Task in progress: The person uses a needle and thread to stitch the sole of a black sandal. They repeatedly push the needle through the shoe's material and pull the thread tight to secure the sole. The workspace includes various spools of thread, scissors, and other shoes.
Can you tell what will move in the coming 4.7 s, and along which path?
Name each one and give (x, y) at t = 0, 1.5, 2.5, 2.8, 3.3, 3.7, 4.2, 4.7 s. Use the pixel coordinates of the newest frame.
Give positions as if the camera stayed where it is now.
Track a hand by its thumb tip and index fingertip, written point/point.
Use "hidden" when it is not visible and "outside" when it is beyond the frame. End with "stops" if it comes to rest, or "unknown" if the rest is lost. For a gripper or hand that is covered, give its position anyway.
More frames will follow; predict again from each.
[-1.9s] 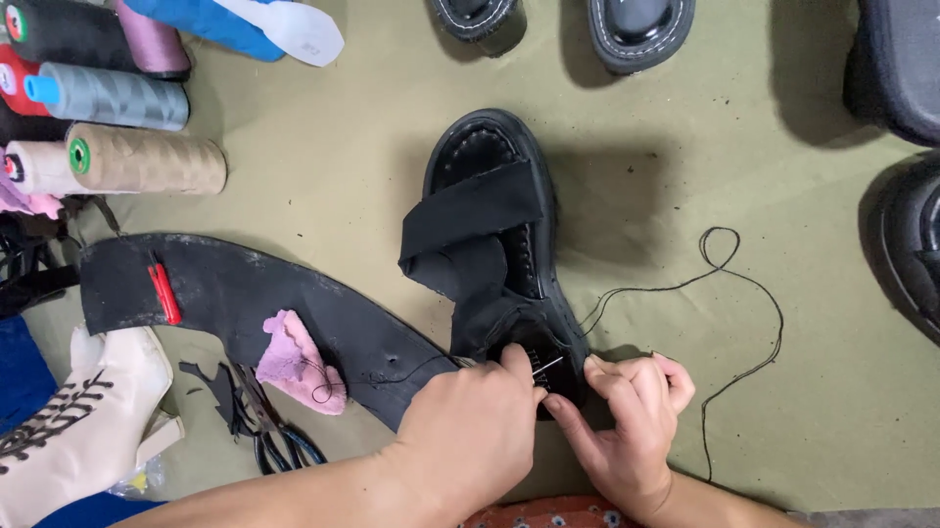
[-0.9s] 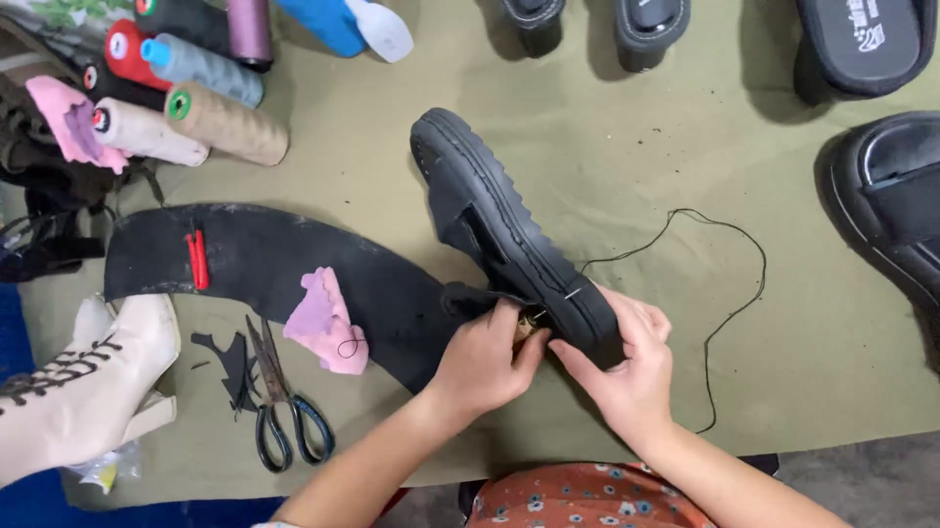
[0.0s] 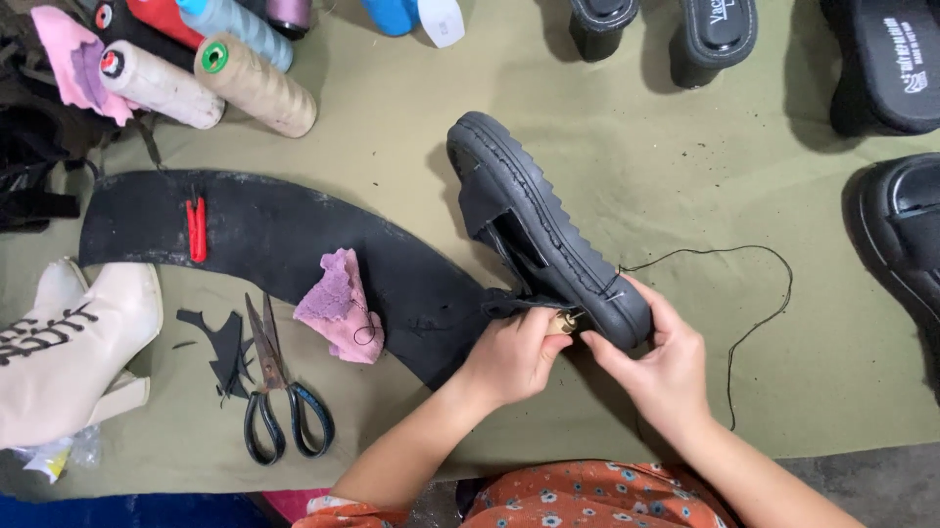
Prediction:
wooden-handled stitching awl: (562, 323) (565, 309) (568, 303) stops
black thread: (773, 254) (799, 161) (699, 256) (697, 271) (695, 277) stops
left hand: (560, 337)/(556, 311) (571, 322)/(556, 309) (576, 317)/(556, 308) stops
right hand: (587, 337)/(614, 279) (843, 124)/(825, 173) (658, 222)/(662, 217) (640, 248)/(656, 245) (647, 251)/(645, 253) (646, 250)/(645, 254) (645, 256)/(642, 259) (659, 240)/(660, 246)

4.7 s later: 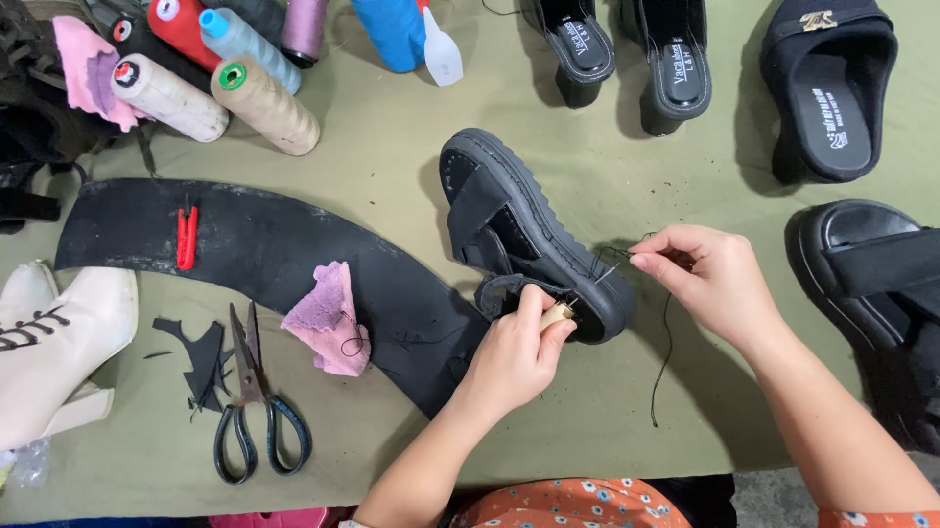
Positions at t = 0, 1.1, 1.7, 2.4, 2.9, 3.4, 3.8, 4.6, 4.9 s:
black strap sandal: (530, 236) (554, 227) (548, 237) (528, 260) (530, 255) (528, 262) (537, 255) (537, 243) (534, 243)
wooden-handled stitching awl: (560, 312) (583, 290) (580, 297) (573, 319) (578, 308) (577, 321) stops
black thread: (667, 301) (674, 269) (674, 269) (674, 269) (674, 269) (674, 269) (682, 270) (664, 276) (664, 279)
left hand: (567, 322)/(548, 318) (584, 296)/(571, 296) (590, 299)/(569, 296) (583, 330)/(571, 299) (588, 325)/(559, 291) (588, 332)/(556, 287) (573, 335)/(569, 291) (582, 332)/(574, 284) (569, 330)/(567, 287)
right hand: (637, 258)/(638, 264) (604, 308)/(635, 255) (590, 306)/(633, 259) (585, 313)/(624, 262) (589, 301)/(629, 263) (584, 300)/(626, 273) (590, 298)/(629, 273) stops

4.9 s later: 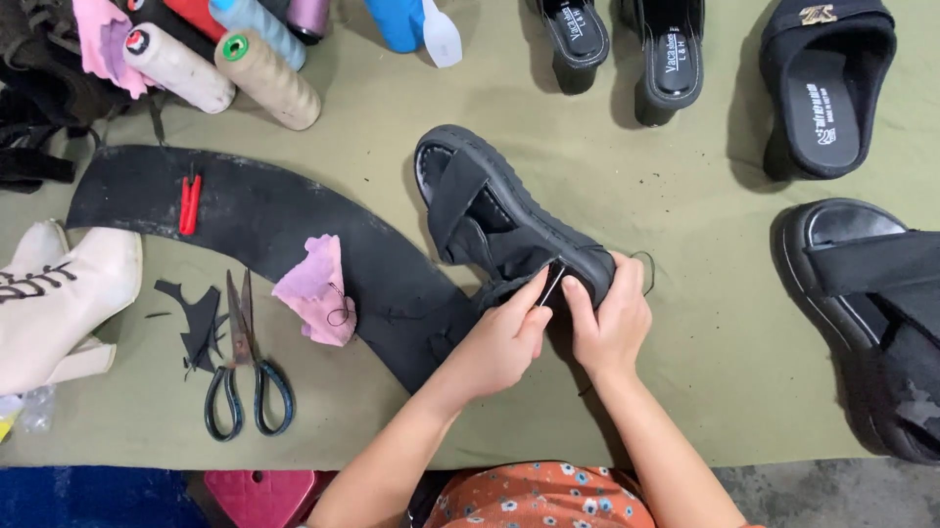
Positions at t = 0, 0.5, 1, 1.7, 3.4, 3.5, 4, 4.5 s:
wooden-handled stitching awl: (543, 301) (529, 301) (504, 342) (506, 290) (455, 307) (511, 364) (569, 402) (531, 291)
black thread: (646, 268) (645, 274) (643, 281) (507, 319) hidden (608, 362) (712, 255) (712, 255)
left hand: (537, 307)/(543, 268) (522, 313)/(542, 267) (510, 331)/(542, 289) (484, 322)/(515, 259) (482, 331)/(488, 330) (530, 379)/(536, 381) (534, 417)/(578, 420) (554, 304)/(543, 294)
right hand: (566, 279)/(602, 257) (568, 275)/(606, 240) (565, 275)/(604, 233) (572, 295)/(594, 272) unknown

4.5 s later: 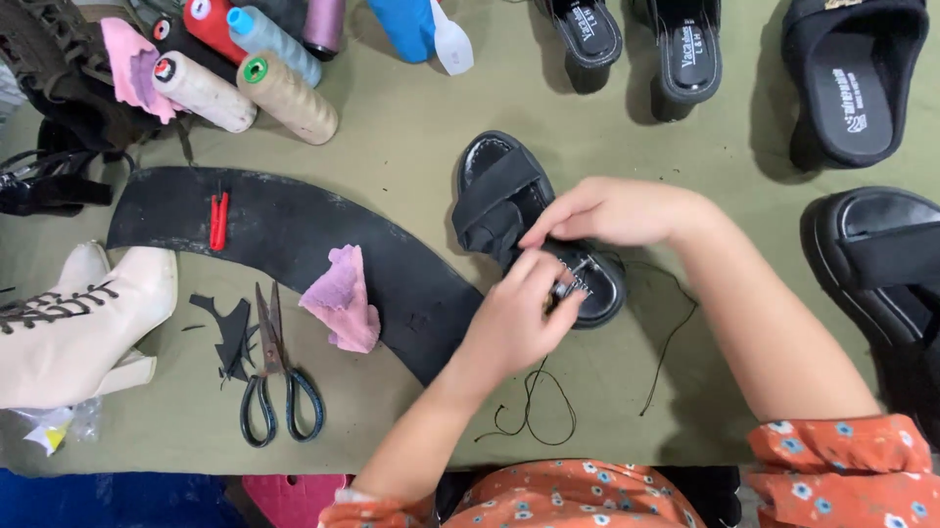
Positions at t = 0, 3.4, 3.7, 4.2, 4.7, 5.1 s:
black strap sandal: (521, 220) (549, 218) stops
wooden-handled stitching awl: (557, 295) (558, 283) (531, 311) (535, 303) (540, 287) (537, 286)
black thread: (686, 301) (686, 301) (686, 301) (686, 301) (747, 275) (746, 279)
left hand: (580, 307)/(568, 297) (560, 292)/(563, 274) (551, 318)/(527, 267) (554, 305)/(545, 282) (557, 288)/(577, 297) (555, 288)/(569, 295)
right hand: (558, 232)/(531, 245) (895, 352)/(888, 316) (616, 299)/(633, 236) (614, 290)/(624, 266) (613, 282)/(618, 268) (617, 278)/(618, 267)

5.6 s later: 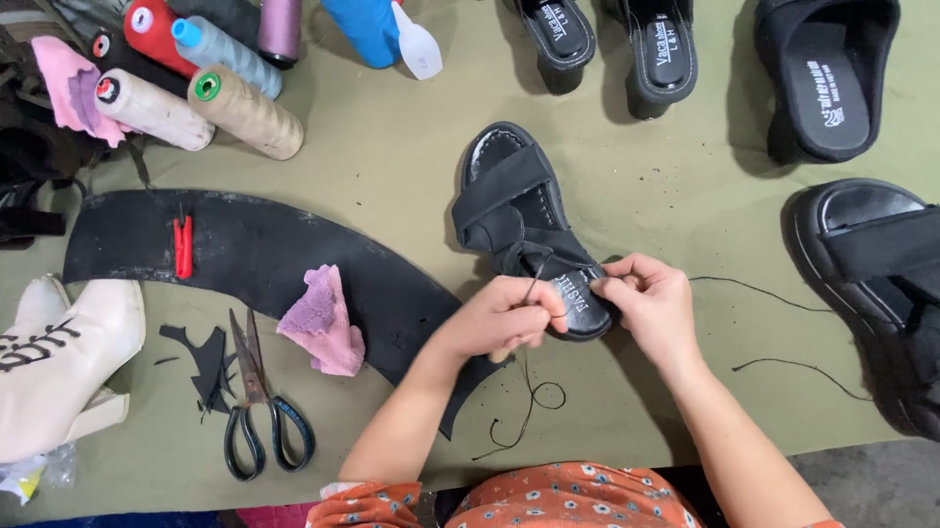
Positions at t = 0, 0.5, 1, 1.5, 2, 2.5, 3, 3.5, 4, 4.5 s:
black strap sandal: (527, 232) (528, 241) (530, 237) (522, 242) (489, 251) (480, 257) (470, 261) stops
wooden-handled stitching awl: (526, 299) (271, 318) (579, 303) (489, 324) (448, 338) (412, 345) (448, 330) (459, 341) (466, 337) (470, 331)
black thread: (734, 282) (707, 308) stops
left hand: (542, 322)/(562, 327) (266, 286)/(240, 252) (572, 312)/(574, 290) (508, 315)/(503, 326) (469, 342)/(461, 352) (430, 358)/(421, 313) (430, 367)/(446, 318) (424, 373)/(456, 335) (425, 362)/(460, 335) (435, 336)/(449, 343)
right hand: (600, 284)/(602, 276) (862, 318)/(865, 352) (582, 327)/(625, 272) (545, 348)/(589, 311) (509, 366)/(561, 322) (490, 370)/(538, 331) (482, 375)/(513, 296) (483, 375)/(515, 295) (487, 375)/(518, 293) (491, 372)/(520, 292)

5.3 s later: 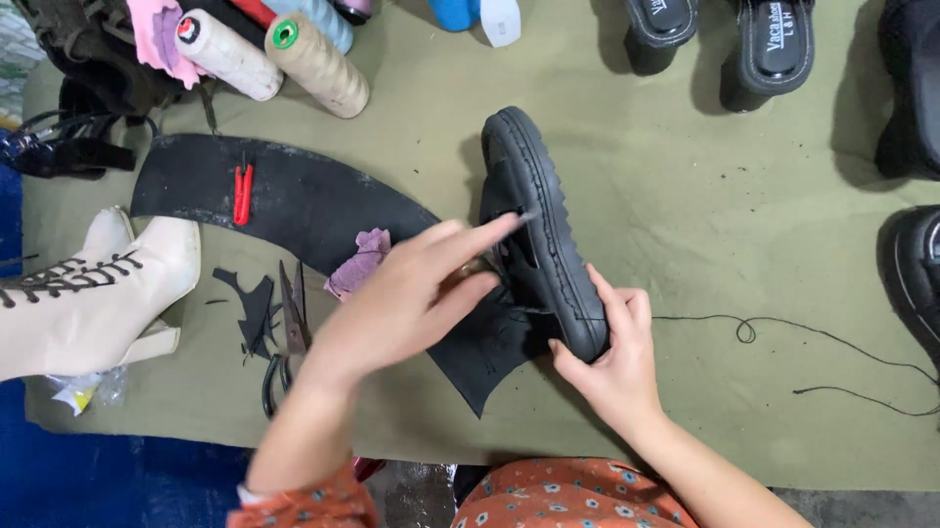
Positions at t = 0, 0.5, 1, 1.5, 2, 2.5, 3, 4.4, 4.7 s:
black strap sandal: (539, 235) (592, 219) (592, 219) (595, 220) (593, 216) (590, 210) stops
wooden-handled stitching awl: (520, 220) (599, 334) (595, 326) (591, 320) (558, 176) (617, 298) (613, 287) stops
left hand: (488, 276)/(516, 217) (577, 364)/(609, 312) (590, 313)/(606, 249) (601, 357)/(583, 299) (577, 206)/(541, 198) (574, 319)/(608, 285) (581, 306)/(601, 280) (581, 309)/(587, 280) (558, 315)/(573, 292)
right hand: (556, 344)/(590, 268) (716, 292)/(757, 251) (690, 314)/(710, 282) (639, 326)/(694, 298) (622, 326)/(663, 307) (632, 325)/(634, 317) (612, 326)/(635, 312) (618, 325)/(643, 303) (619, 324)/(634, 316)

